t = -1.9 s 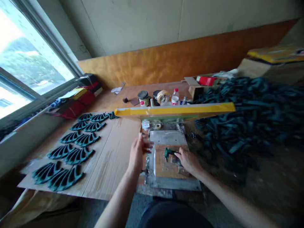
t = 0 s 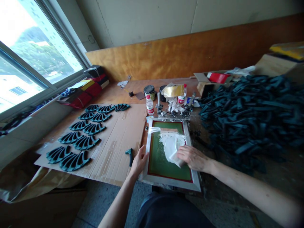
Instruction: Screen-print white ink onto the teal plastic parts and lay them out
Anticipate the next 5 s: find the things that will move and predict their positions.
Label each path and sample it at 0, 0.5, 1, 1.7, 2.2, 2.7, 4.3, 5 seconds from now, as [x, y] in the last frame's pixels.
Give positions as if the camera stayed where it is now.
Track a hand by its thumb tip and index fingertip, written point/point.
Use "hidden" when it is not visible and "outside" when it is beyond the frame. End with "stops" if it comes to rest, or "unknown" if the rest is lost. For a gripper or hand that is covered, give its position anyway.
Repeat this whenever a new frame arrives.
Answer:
screen printing frame with green mesh: [170, 153] [170, 153] [181, 113] [183, 107] [183, 107] [173, 150] [181, 127] [184, 106]
small squeegee: [179, 156] [174, 142] hidden hidden hidden [173, 124] stops
teal plastic handle part: hidden hidden [177, 151] [121, 156] [126, 158] stops
teal plastic handle part: hidden hidden hidden hidden [181, 146] hidden hidden [121, 159]
left hand: [147, 153]/[144, 146] [147, 152]/[144, 146] [133, 111]/[144, 113] [125, 153]/[127, 160] unknown
right hand: [182, 155]/[179, 158] [175, 147]/[171, 143] [185, 142]/[189, 142] [204, 140]/[202, 140] [188, 146]/[182, 141] [196, 141]/[190, 137] unknown

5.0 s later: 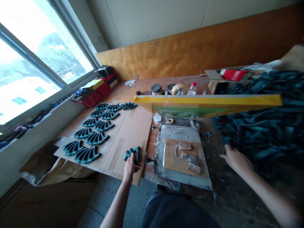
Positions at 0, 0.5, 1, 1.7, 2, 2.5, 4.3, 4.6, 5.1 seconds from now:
screen printing frame with green mesh: [194, 106] [194, 106] [180, 151] [176, 153] [177, 153] [189, 127] [181, 152] [176, 154] [176, 154]
small squeegee: [180, 124] [180, 124] [180, 124] [185, 149] [184, 156] [183, 111] [183, 111] [178, 138] [182, 157]
teal plastic handle part: hidden [187, 151] hidden hidden hidden [123, 163] stops
left hand: [134, 154]/[139, 160] [136, 135]/[138, 141] [147, 142]/[151, 141] [154, 154]/[151, 147] [153, 153]/[150, 147] [140, 118]/[149, 119] [146, 139]/[151, 140] [155, 154]/[151, 146] [154, 153]/[151, 147]
right hand: [219, 153]/[219, 152] [193, 150]/[187, 147] [204, 138]/[199, 133] [189, 154]/[186, 157] [185, 155]/[180, 154] [198, 131]/[200, 132] [204, 137]/[198, 132] [180, 141]/[179, 141] [185, 158]/[181, 159]

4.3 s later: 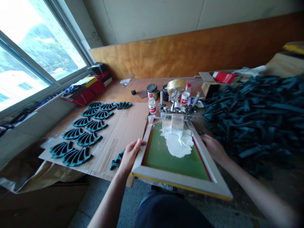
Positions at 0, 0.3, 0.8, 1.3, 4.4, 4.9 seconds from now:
screen printing frame with green mesh: [176, 152] [171, 154] [171, 154] [175, 151] [195, 120] [195, 120]
small squeegee: [177, 123] [173, 138] [177, 157] [176, 122] stops
left hand: [141, 140]/[146, 140] [149, 154]/[145, 146] [148, 153]/[145, 147] [141, 138]/[146, 139] [125, 117]/[122, 112] [137, 117]/[139, 116]
right hand: [197, 137]/[192, 132] [175, 141]/[173, 141] [179, 158]/[175, 159] [184, 120]/[184, 112] unknown

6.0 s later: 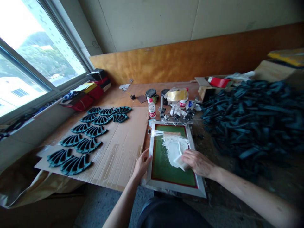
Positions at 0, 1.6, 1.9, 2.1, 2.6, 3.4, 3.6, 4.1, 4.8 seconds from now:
screen printing frame with green mesh: [174, 156] [186, 113] [186, 113] [186, 113] [178, 154] [173, 157] [173, 157] [185, 129] [185, 112]
small squeegee: [181, 159] hidden hidden hidden [175, 127] [177, 151] [181, 160] [177, 114] [177, 114]
teal plastic handle part: hidden [134, 149] [132, 154] [129, 159] stops
teal plastic handle part: hidden hidden hidden [183, 154] hidden hidden hidden [180, 154] [124, 157]
left hand: [151, 156]/[149, 150] [140, 157]/[139, 159] unknown
right hand: [188, 159]/[184, 163] [212, 147]/[205, 146] [220, 149]/[211, 147] [192, 154]/[181, 148] [197, 145]/[191, 142] [184, 157]/[181, 159] [182, 159]/[177, 158] [193, 135]/[195, 135] [231, 146]/[233, 148]

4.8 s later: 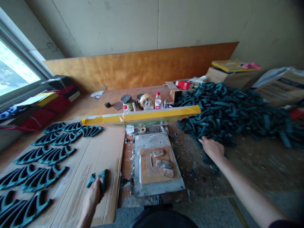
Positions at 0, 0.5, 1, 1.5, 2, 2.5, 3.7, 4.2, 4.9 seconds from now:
screen printing frame with green mesh: [145, 119] [145, 119] [151, 161] [152, 162] [153, 162] [156, 126] [154, 115] [155, 160] [153, 162]
small squeegee: [145, 121] [145, 121] [145, 121] [151, 164] [153, 164] [145, 118] [145, 118] [145, 118] [148, 161]
teal plastic handle part: [93, 182] [85, 193] stops
teal plastic handle part: hidden [163, 150] hidden hidden hidden [83, 199] stops
right hand: [198, 140]/[199, 140] [177, 153]/[168, 147] unknown

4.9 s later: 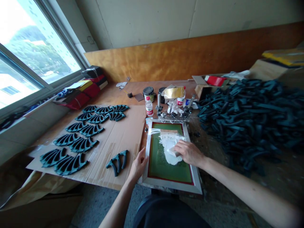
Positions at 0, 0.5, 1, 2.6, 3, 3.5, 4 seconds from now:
screen printing frame with green mesh: [170, 154] [173, 154] [181, 107] [176, 151] [169, 154] [169, 154] [178, 138]
small squeegee: [175, 149] [176, 126] [176, 126] [176, 126] [174, 146] [177, 160] [175, 118]
teal plastic handle part: hidden hidden [175, 151] [107, 171] stops
left hand: [148, 156]/[145, 149] [144, 148]/[144, 144] [145, 126]/[151, 127] [139, 141]/[144, 141] [147, 155]/[144, 149] [148, 155]/[145, 149] [135, 129]/[144, 132]
right hand: [181, 155]/[177, 158] [177, 127]/[176, 116] [179, 151]/[181, 152] unknown

